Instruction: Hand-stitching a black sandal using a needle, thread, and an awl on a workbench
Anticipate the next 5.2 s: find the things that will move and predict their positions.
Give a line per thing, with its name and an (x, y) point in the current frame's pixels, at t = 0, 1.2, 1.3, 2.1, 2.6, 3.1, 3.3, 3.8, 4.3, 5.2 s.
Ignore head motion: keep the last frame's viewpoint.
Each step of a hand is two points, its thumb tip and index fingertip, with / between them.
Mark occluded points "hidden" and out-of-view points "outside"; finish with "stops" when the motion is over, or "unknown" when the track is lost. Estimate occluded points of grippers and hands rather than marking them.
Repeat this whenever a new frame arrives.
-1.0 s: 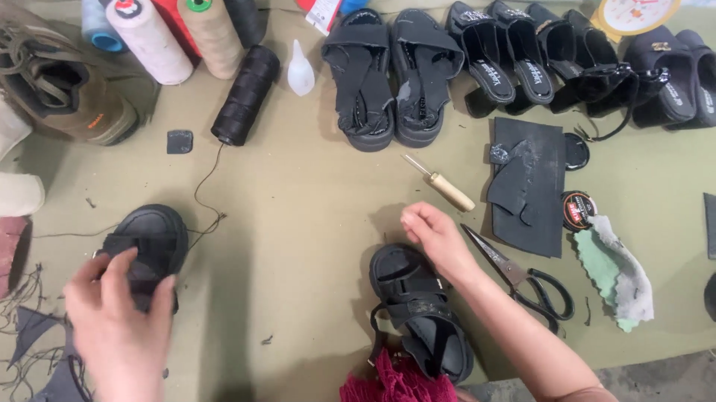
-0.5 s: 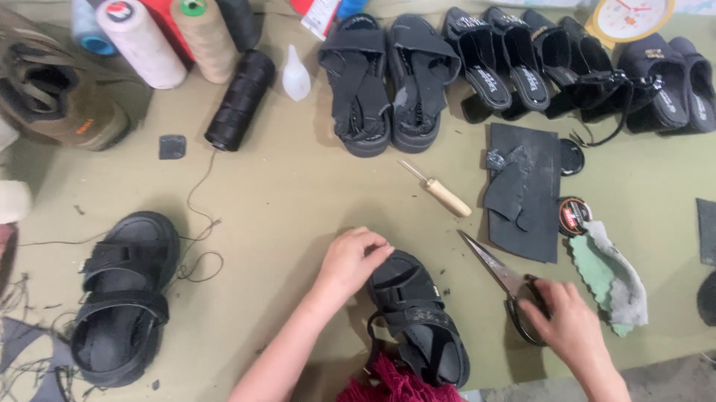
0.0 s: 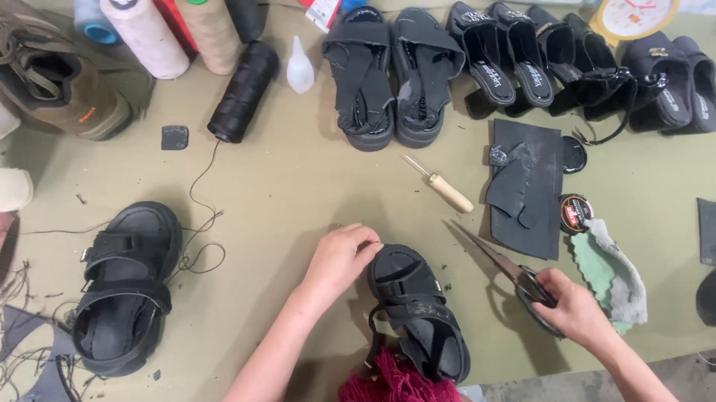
black strapped sandal: (416, 312) (418, 314) (418, 314) (426, 306) (424, 303) (391, 266) (377, 246) (378, 247) (383, 252) (385, 241)
large black-handled scissors: (520, 277) (456, 251) (470, 245) (482, 252) (515, 261) (530, 284) (526, 292) stops
green and grey cloth: (612, 271) (612, 271) (612, 271) (612, 271) (612, 271) (612, 271) (604, 257) (530, 242) (531, 256) (389, 289)
left hand: (376, 244)/(375, 252) (363, 223)/(361, 229) (352, 227)/(344, 227) (387, 260)/(389, 240) (402, 249)/(404, 230) (361, 214)/(364, 204) (334, 200)/(333, 178) (374, 254)/(339, 205) (362, 250)/(351, 210) (381, 292)/(404, 272)
right hand: (530, 306)/(540, 289) (466, 284)/(490, 255) (474, 281)/(494, 248) (483, 273)/(499, 242) (503, 292)/(530, 275) (541, 300)/(557, 280) (597, 269)/(621, 250) (561, 242)/(558, 235) (559, 247)/(555, 240) (415, 325)/(399, 312)

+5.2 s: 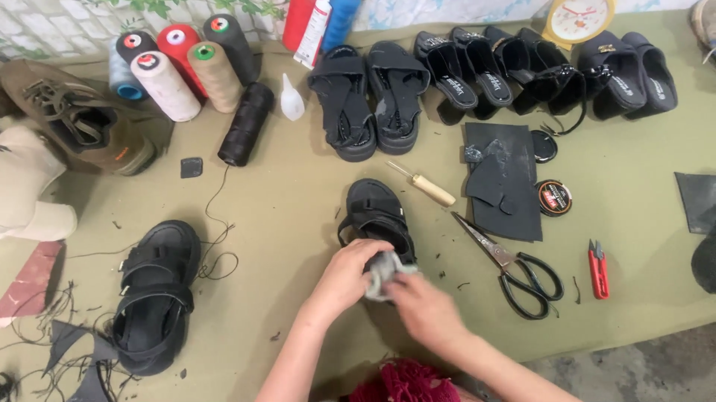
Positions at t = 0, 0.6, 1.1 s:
green and grey cloth: (386, 276) (570, 238) (581, 260)
left hand: (375, 273)/(393, 253) (386, 290)/(385, 251) (399, 295)/(394, 285)
right hand: (410, 304)/(395, 293) (562, 259)/(571, 238) (525, 301)/(531, 281)

